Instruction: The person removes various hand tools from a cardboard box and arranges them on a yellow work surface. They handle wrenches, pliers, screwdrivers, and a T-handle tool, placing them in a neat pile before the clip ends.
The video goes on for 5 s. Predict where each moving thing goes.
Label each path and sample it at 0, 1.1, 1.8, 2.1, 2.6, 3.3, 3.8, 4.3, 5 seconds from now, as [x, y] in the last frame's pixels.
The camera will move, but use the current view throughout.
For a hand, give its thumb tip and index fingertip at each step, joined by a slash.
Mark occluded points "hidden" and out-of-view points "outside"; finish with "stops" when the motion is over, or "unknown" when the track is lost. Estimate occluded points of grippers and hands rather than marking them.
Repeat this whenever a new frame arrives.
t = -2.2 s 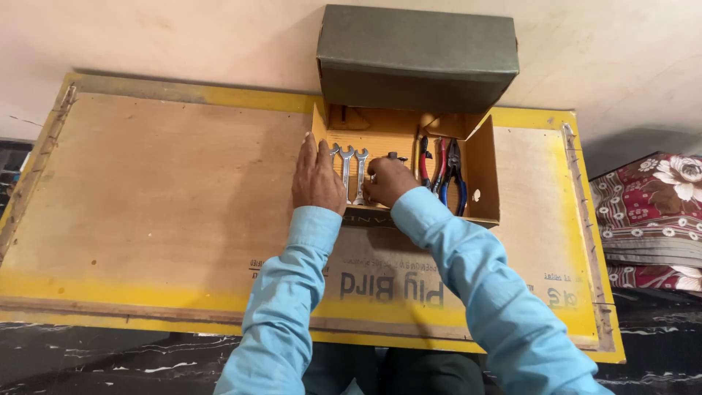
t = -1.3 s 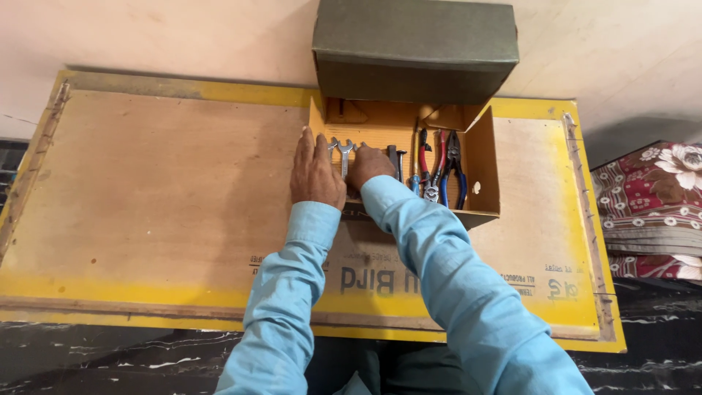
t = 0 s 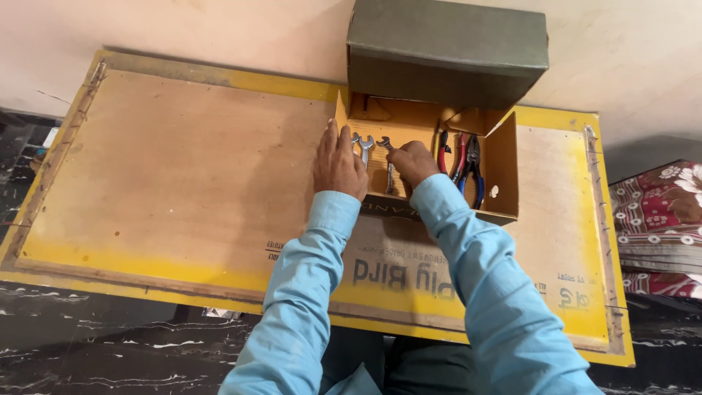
large silver open-end wrench: [389, 167] [406, 257] [402, 245] [404, 241] [403, 239] [403, 235] [410, 239] stops
left hand: [353, 154]/[345, 127] [379, 260]/[372, 233] [380, 250]/[376, 232] [383, 245]/[376, 231] [382, 242]/[376, 228] [381, 242]/[369, 224] [399, 215]/[405, 209] [400, 183]/[410, 178] [402, 183]/[408, 179]
right hand: [391, 154]/[394, 167] [428, 270]/[439, 258] [425, 253]/[434, 240] [428, 251]/[437, 237] [429, 249]/[436, 237] [433, 251]/[440, 238] [466, 244]/[465, 233] [449, 192]/[450, 180] [421, 178]/[427, 171]

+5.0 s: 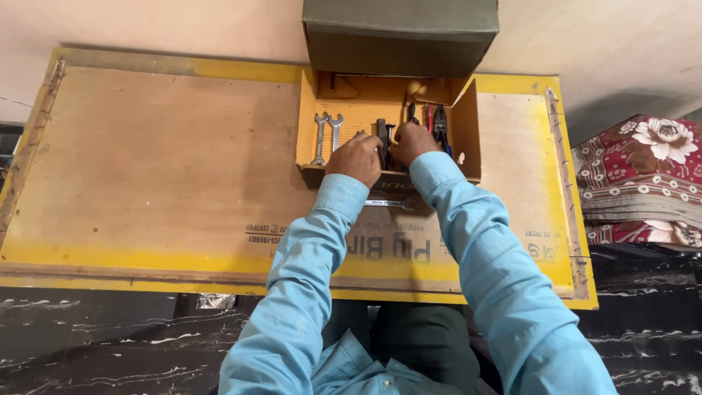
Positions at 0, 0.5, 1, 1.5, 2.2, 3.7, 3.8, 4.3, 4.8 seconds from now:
small black T-handle tool: [391, 144] [391, 144] [391, 144] [389, 134] [395, 140] [381, 201] stops
left hand: [370, 151]/[377, 146] [372, 149]/[377, 146] [373, 150]/[377, 146] [372, 149]/[377, 145] [383, 145]/[374, 124] [364, 207]/[360, 197] [363, 207]/[359, 197] [365, 201]/[354, 196] [412, 330]/[423, 320]
right hand: [394, 148]/[399, 141] [390, 150]/[405, 140] [385, 148]/[404, 138] [380, 145]/[404, 138] [406, 139]/[403, 150] [402, 203]/[403, 197] [401, 204]/[404, 198] [405, 208]/[408, 203] [408, 209]/[412, 204]

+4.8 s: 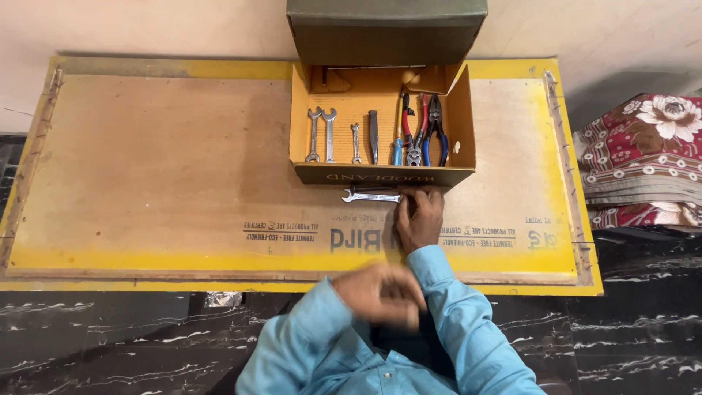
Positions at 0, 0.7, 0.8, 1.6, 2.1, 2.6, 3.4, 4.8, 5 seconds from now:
small silver wrench: [355, 143] [355, 143] [355, 143] [355, 143] [355, 143] [355, 143] hidden [369, 132] [376, 139]
left hand: [407, 317]/[419, 307] outside outside [358, 143]/[364, 140] [350, 130]/[355, 127] [342, 129]/[351, 125] [342, 128]/[349, 123] [361, 135]/[357, 123] [364, 150]/[361, 138]
right hand: [404, 198]/[408, 193] [403, 199]/[404, 193] [404, 199]/[405, 194] [419, 154]/[414, 148] [393, 142]/[397, 132] [367, 142]/[372, 135] [359, 135]/[363, 131] [385, 128]/[384, 127] [391, 140]/[392, 130]

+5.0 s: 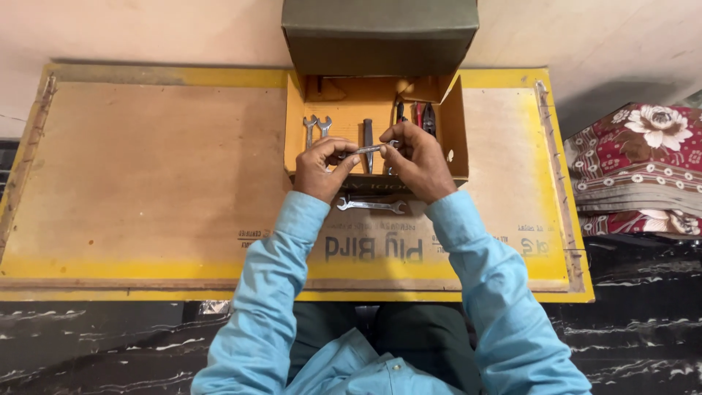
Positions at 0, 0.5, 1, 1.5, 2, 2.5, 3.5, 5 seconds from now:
small silver wrench: [369, 149] [379, 221] [373, 225] stops
blue-handled pliers: [430, 127] [430, 127] [430, 127] [430, 127] [430, 127] [430, 127] [432, 129] [426, 146]
left hand: [357, 159]/[354, 148] [367, 225]/[365, 215] [359, 227]/[359, 219] [354, 225]/[359, 218] [354, 215]/[358, 210] [380, 162]/[387, 159] [378, 149]/[385, 145] [377, 137]/[359, 115]
right hand: [383, 150]/[385, 141] [392, 226]/[396, 214] [382, 229]/[387, 222] [389, 229]/[388, 221] [397, 221]/[396, 214] [431, 148]/[439, 134] [411, 165]/[436, 138] [414, 177]/[421, 148]

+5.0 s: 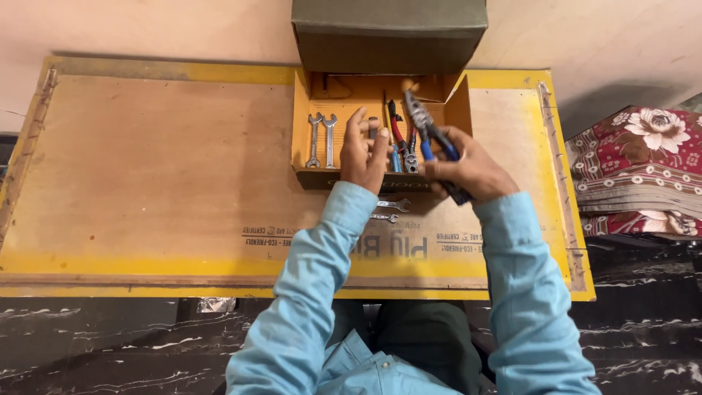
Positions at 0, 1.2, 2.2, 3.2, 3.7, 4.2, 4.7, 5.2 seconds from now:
blue-handled pliers: [434, 140] [384, 241] [377, 214] stops
left hand: [384, 132]/[365, 110] [343, 226]/[344, 223] [352, 225]/[341, 204] [351, 207]/[344, 194] [363, 153]/[364, 149] [347, 139]/[355, 124] [336, 135]/[338, 112] [337, 135]/[338, 112]
right hand: [422, 171]/[428, 143] [410, 274]/[407, 233] [404, 233]/[405, 202] [413, 208]/[411, 195] [399, 156]/[398, 144] [371, 146]/[372, 133] [344, 146]/[347, 141] [341, 142]/[345, 139]

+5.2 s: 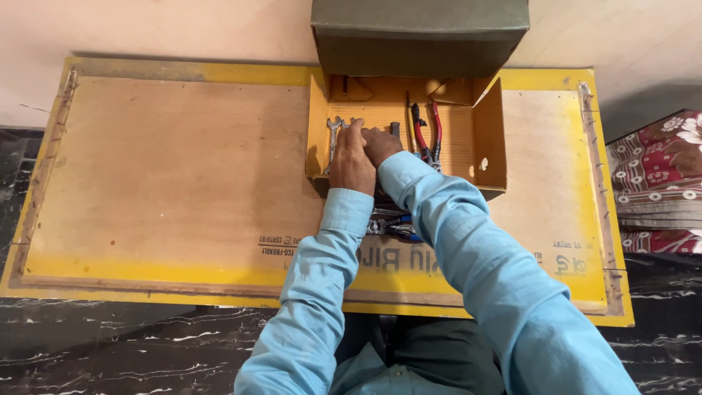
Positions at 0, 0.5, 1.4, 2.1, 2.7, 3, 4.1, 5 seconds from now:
silver open-end wrench: [356, 124] [355, 126] [391, 145] [397, 246] [406, 237] [401, 225] [392, 221] [391, 217]
left hand: [358, 145]/[360, 121] [357, 144]/[360, 122] [366, 150]/[354, 125] [374, 219]/[371, 209] [382, 234]/[373, 210] [378, 227]/[368, 203] [372, 225]/[362, 208] [372, 155]/[377, 150]
right hand: [361, 148]/[365, 143] [362, 145]/[369, 147] [399, 144]/[399, 143] [416, 235]/[412, 232] [424, 239]/[426, 225] [424, 230]/[423, 216] [429, 223]/[425, 213] [398, 158]/[408, 140]

